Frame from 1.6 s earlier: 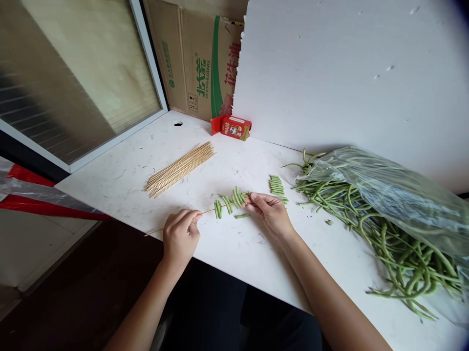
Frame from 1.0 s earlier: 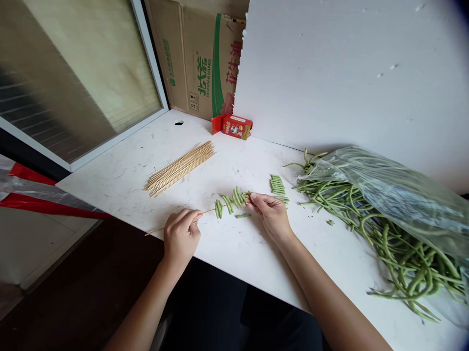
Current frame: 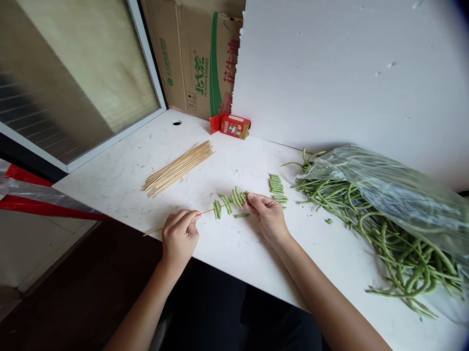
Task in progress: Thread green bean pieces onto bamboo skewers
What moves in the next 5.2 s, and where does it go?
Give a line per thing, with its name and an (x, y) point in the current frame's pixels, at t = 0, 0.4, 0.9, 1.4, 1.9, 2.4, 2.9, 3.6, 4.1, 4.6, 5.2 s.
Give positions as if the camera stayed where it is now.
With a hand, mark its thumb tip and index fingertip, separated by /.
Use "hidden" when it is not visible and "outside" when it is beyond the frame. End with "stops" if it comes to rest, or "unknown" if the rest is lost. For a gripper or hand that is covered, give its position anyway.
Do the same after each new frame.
short green bean piece: (245, 197) (245, 198) (245, 198) (245, 199) (251, 202) (252, 204) (252, 204) (239, 193) hidden hidden hidden
short green bean piece: (241, 215) (241, 215) (241, 215) (241, 215) (241, 215) (241, 215) (241, 215) (241, 216) (243, 200) stops
left hand: (193, 216)/(201, 216) (195, 217)/(202, 215) (196, 217)/(203, 216) (197, 217)/(203, 216) (198, 218)/(204, 217) (199, 218)/(206, 219) (199, 217)/(205, 218) (194, 215)/(198, 215) (201, 218)/(205, 218) stops
right hand: (250, 195)/(247, 198) (251, 195)/(248, 200) (249, 194)/(246, 200) (249, 195)/(246, 201) (258, 188)/(251, 188) (263, 186)/(252, 189) (261, 186)/(248, 189) (247, 217)/(245, 217) (244, 203)/(241, 202) (241, 206)/(236, 206) (241, 206)/(235, 206)

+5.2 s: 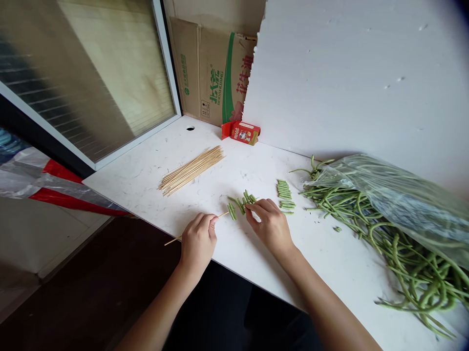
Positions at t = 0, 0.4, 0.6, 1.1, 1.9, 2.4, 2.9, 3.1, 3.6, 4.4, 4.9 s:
bamboo skewer with green bean pieces: (218, 217) (218, 218) (219, 218) (219, 217) (220, 219) (218, 219) (192, 207) (194, 207) (199, 209) (206, 213) (206, 214)
short green bean piece: (251, 204) (250, 203) (250, 203) (251, 203) (251, 204) (249, 204) (228, 185) (229, 186) hidden hidden hidden
short green bean piece: (232, 199) (232, 199) (232, 199) (232, 199) (232, 199) (232, 199) (233, 200) (234, 201) (233, 196) (225, 205) (226, 206)
left hand: (214, 219)/(218, 219) (214, 219)/(218, 219) (214, 220)/(218, 220) (214, 220)/(218, 220) (214, 221)/(219, 222) (212, 219)/(216, 221) (188, 207)/(193, 209) (189, 208)/(194, 210) (196, 211)/(200, 212) (202, 214)/(207, 218) (203, 215)/(207, 219)
right hand: (249, 208)/(244, 208) (249, 209)/(244, 206) (250, 209)/(244, 206) (253, 209)/(242, 206) (254, 210)/(243, 208) (258, 205)/(248, 201) (238, 206)/(239, 204) (238, 203)/(239, 206) (236, 196)/(237, 195) (229, 207)/(225, 205) (231, 209)/(225, 205)

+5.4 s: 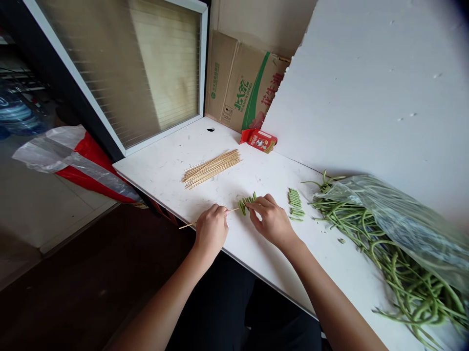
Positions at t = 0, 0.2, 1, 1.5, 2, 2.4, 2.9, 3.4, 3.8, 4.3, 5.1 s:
right hand: (253, 209)/(245, 206) (251, 208)/(245, 207) (253, 212)/(247, 205) (255, 211)/(251, 215) (256, 213)/(251, 216) (256, 213)/(252, 218) (254, 214)/(250, 217) (252, 214)/(247, 214) (251, 215)/(249, 219) (250, 214)/(250, 221) (252, 213)/(248, 216)

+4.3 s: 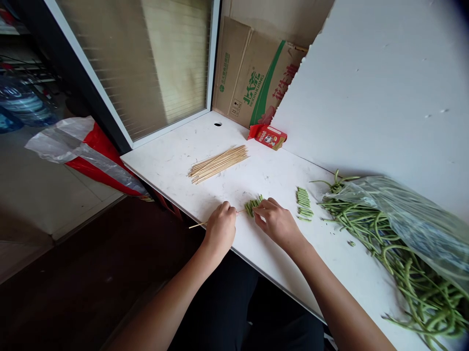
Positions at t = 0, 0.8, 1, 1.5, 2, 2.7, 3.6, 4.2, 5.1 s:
bamboo skewer with green bean pieces: (234, 213) (234, 212) (234, 212) (234, 210) (229, 205) (216, 196) (220, 199) (223, 200) (224, 202)
short green bean piece: (255, 211) (256, 209) (257, 208) hidden hidden (242, 197) (242, 192) (245, 197) (247, 195)
left hand: (230, 214)/(235, 217) (229, 214)/(237, 215) (230, 214)/(236, 215) (231, 209)/(235, 214) (227, 204)/(230, 207) (213, 195)/(217, 198) (218, 199)/(223, 202) (219, 201)/(224, 203) (222, 202)/(226, 206)
right hand: (257, 212)/(257, 219) (259, 211)/(255, 214) (261, 210)/(256, 210) (282, 204)/(275, 201) (289, 203)/(282, 200) (248, 200)/(246, 201) (245, 195)/(241, 195) (248, 200)/(243, 200) (249, 198)/(245, 196)

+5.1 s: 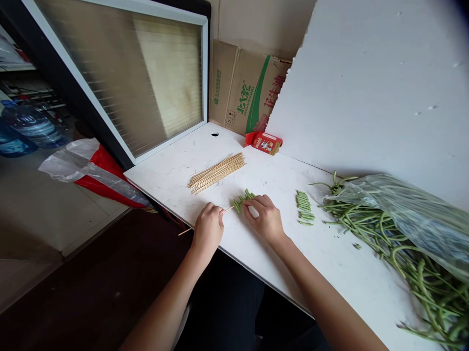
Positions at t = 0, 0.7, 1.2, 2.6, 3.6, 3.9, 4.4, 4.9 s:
bamboo skewer with green bean pieces: (223, 211) (224, 212) (224, 212) (229, 210) (228, 194) (228, 189) (223, 195) (226, 192)
short green bean piece: (244, 203) (244, 203) (245, 206) (256, 205) (242, 204) (262, 205) (264, 204) (264, 201)
left hand: (221, 211)/(225, 214) (221, 212)/(226, 215) (222, 212)/(227, 216) (228, 209)/(232, 213) (228, 194)/(229, 198) (228, 190)/(229, 194) (221, 195)/(224, 198) (225, 192)/(226, 195)
right hand: (246, 205)/(243, 204) (247, 206)/(243, 205) (248, 208)/(244, 207) (258, 209)/(254, 203) (247, 209)/(248, 211) (267, 211)/(267, 212) (268, 209)/(268, 211) (267, 206)/(268, 208)

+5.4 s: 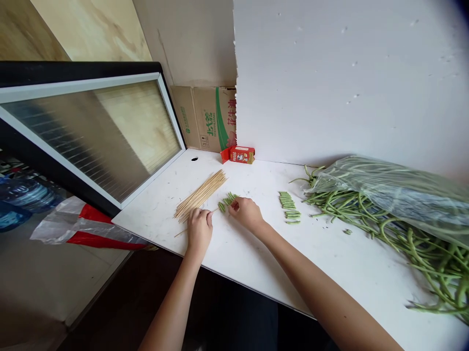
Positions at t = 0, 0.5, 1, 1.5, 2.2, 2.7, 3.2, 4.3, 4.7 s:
bare bamboo skewer: hidden hidden hidden hidden hidden hidden hidden (210, 189) (218, 195)
left hand: (211, 213)/(212, 215) (210, 213)/(212, 215) (210, 213)/(212, 215) (211, 213)/(212, 215) (200, 206)/(199, 210) (200, 205)/(198, 207) (204, 205)/(201, 208) (205, 205)/(202, 207) (220, 212)/(216, 211)
right hand: (232, 207)/(233, 210) (231, 204)/(229, 203) (225, 205)/(222, 206) (236, 204)/(232, 202) (311, 211)/(304, 209) (310, 213)/(302, 211) (310, 212)/(302, 210) (299, 225)/(296, 223) (300, 224)/(296, 225)

